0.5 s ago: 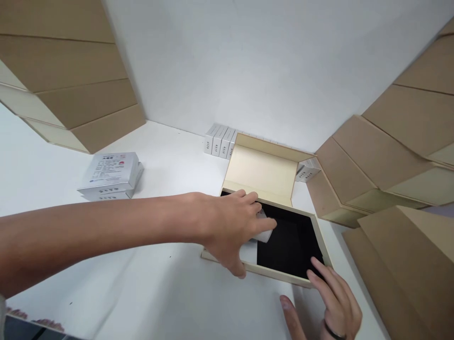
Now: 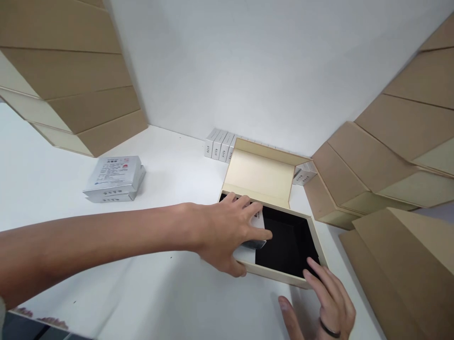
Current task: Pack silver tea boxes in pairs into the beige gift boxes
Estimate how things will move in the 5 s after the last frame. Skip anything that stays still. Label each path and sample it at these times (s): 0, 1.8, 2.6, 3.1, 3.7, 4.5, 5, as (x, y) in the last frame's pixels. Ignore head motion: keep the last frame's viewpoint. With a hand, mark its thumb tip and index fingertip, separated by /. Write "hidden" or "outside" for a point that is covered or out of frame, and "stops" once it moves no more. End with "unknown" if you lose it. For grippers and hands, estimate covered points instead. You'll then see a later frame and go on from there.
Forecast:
silver tea box: (247, 227) (237, 242) stops
silver tea box: (113, 175) (287, 218) (287, 244) (288, 250) (283, 251) (286, 255) (286, 255)
silver tea box: (116, 195) (116, 195) (116, 195) (116, 195) (116, 195) (125, 176) (122, 200)
left hand: (245, 275)/(271, 239) (271, 220)/(299, 230) (276, 231)/(293, 241) (256, 217)/(263, 235) (280, 235)/(273, 232) (157, 173)/(141, 169) (132, 211)/(129, 194)

